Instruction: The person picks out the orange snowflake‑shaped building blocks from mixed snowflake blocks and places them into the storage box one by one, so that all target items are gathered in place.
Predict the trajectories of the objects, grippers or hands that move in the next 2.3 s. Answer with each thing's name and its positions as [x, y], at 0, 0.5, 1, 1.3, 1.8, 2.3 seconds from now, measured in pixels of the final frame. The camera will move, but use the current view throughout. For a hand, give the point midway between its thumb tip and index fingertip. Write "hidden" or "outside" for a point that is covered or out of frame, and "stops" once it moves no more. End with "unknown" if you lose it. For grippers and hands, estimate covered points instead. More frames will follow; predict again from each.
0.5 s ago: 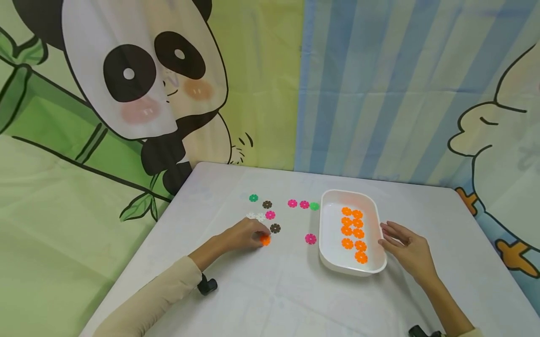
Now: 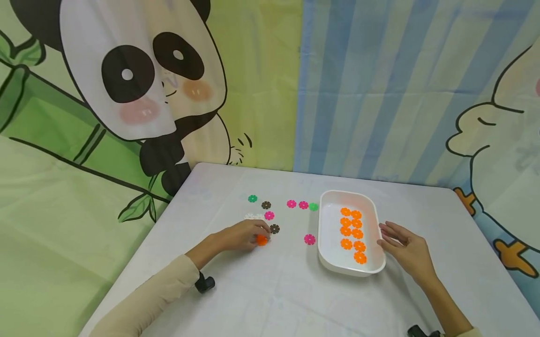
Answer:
orange snowflake block: [262, 241] [267, 241] [301, 229] [322, 227] [342, 239] [348, 252]
left hand: [261, 244] [268, 241] [300, 230] [321, 229] [342, 243] [349, 254]

